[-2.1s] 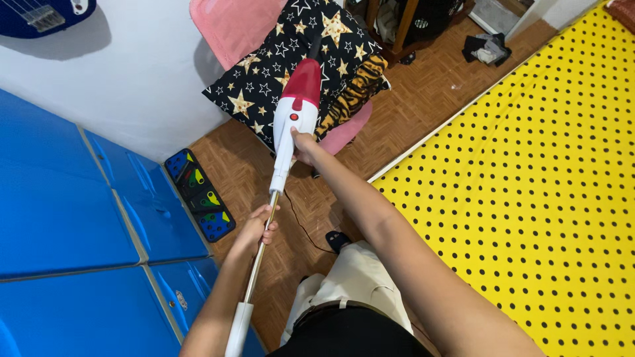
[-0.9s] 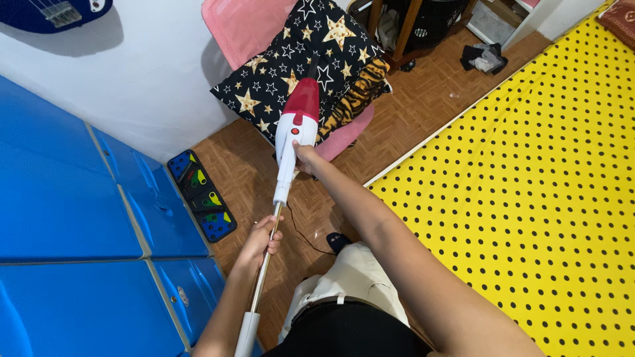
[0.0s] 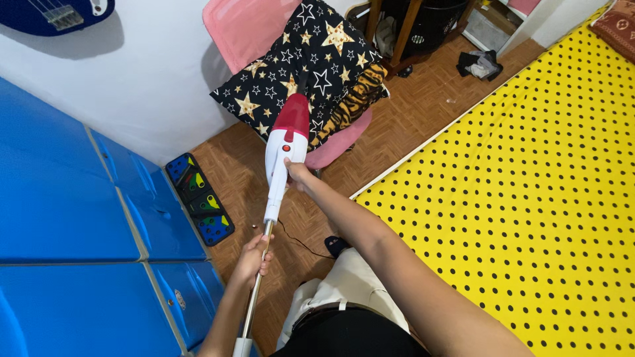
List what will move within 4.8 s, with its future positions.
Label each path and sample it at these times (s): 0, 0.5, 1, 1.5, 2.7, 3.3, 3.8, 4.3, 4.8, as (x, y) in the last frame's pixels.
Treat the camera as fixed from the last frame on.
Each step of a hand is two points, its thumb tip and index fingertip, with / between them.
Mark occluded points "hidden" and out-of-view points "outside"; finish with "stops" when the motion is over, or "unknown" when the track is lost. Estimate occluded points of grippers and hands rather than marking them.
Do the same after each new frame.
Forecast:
red and white stick vacuum cleaner: (285, 155) (282, 162) (279, 172) (276, 182) (261, 205) (257, 220) (249, 222) (246, 219) (251, 211)
left hand: (266, 237)/(273, 237) (266, 245)/(273, 244) (265, 261)/(270, 258) (263, 274)/(268, 269) (251, 306)/(256, 302) (250, 325)/(256, 319) (247, 325)/(253, 316) (257, 319)/(265, 310) (263, 306)/(271, 295)
right hand: (283, 156)/(275, 165) (282, 165)/(275, 172) (280, 174)/(271, 182) (282, 178)/(269, 187) (267, 202)/(254, 212) (265, 216)/(253, 225) (256, 217)/(247, 226) (249, 214)/(246, 226) (251, 205)/(257, 218)

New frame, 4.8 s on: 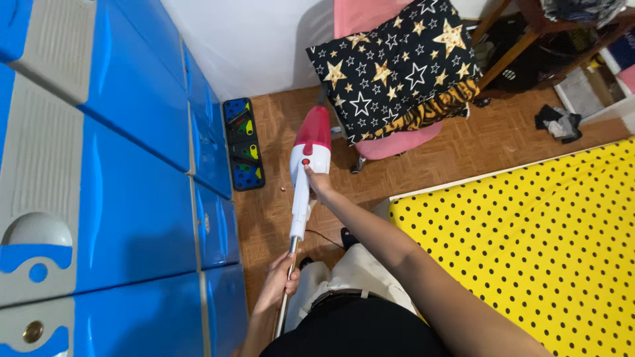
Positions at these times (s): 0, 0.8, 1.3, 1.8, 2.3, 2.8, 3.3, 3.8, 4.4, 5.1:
red and white stick vacuum cleaner: (306, 169) (310, 180) (316, 199) (322, 216) (333, 206) (333, 194) (331, 217) (372, 156) (393, 107) (384, 115)
left hand: (291, 255)/(299, 249) (288, 267)/(296, 264) (284, 290)/(292, 288) (281, 308)/(289, 305) (287, 296)/(293, 290) (295, 281)/(297, 272) (294, 302)/(295, 293) (329, 232)/(330, 238) (356, 176)/(354, 185) (349, 188)/(347, 194)
right hand: (304, 164)/(304, 178) (310, 177)/(308, 191) (318, 196)/(310, 208) (324, 215)/(313, 226) (337, 205)/(325, 213) (338, 196)/(323, 201) (338, 218)/(325, 225) (376, 158)/(361, 163) (393, 110)/(377, 116) (385, 118)/(371, 122)

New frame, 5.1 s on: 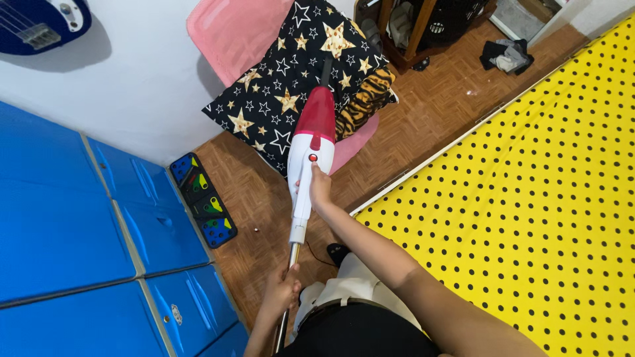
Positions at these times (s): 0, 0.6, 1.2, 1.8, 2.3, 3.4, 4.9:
red and white stick vacuum cleaner: (311, 165) (296, 199) (290, 225) (275, 258) (273, 273) (282, 254) (283, 71)
left hand: (297, 266)/(300, 268) (287, 300)/(288, 298) (278, 337)/(279, 320) outside outside outside/(271, 352) (248, 159)/(255, 155)
right hand: (315, 163)/(304, 170) (302, 195)/(290, 203) (296, 221)/(285, 229) (282, 254)/(271, 264) (279, 275)/(267, 286) (289, 250)/(276, 262) (286, 78)/(293, 85)

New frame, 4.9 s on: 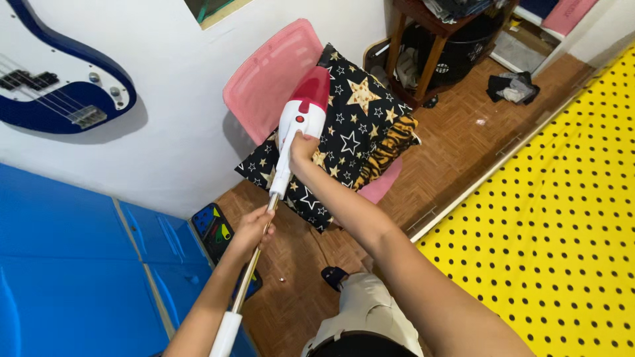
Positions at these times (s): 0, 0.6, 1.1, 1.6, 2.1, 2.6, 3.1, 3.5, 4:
red and white stick vacuum cleaner: (298, 126) (297, 124) (290, 134) (286, 146) (283, 154) (277, 174) (267, 189) (261, 202) (260, 221)
left hand: (272, 212)/(278, 207) (270, 205)/(276, 201) (262, 221)/(268, 216) (258, 234)/(263, 226) (255, 244)/(259, 234) (250, 265)/(256, 256) (240, 285)/(246, 277) (237, 303)/(244, 295) (239, 332)/(245, 320)
right hand: (299, 130)/(305, 135) (296, 132)/(302, 137) (289, 140)/(297, 145) (287, 150)/(295, 155) (285, 157)/(292, 162) (278, 176)/(287, 180) (268, 191)/(276, 194) (263, 203)/(272, 206) (260, 219)/(267, 223)

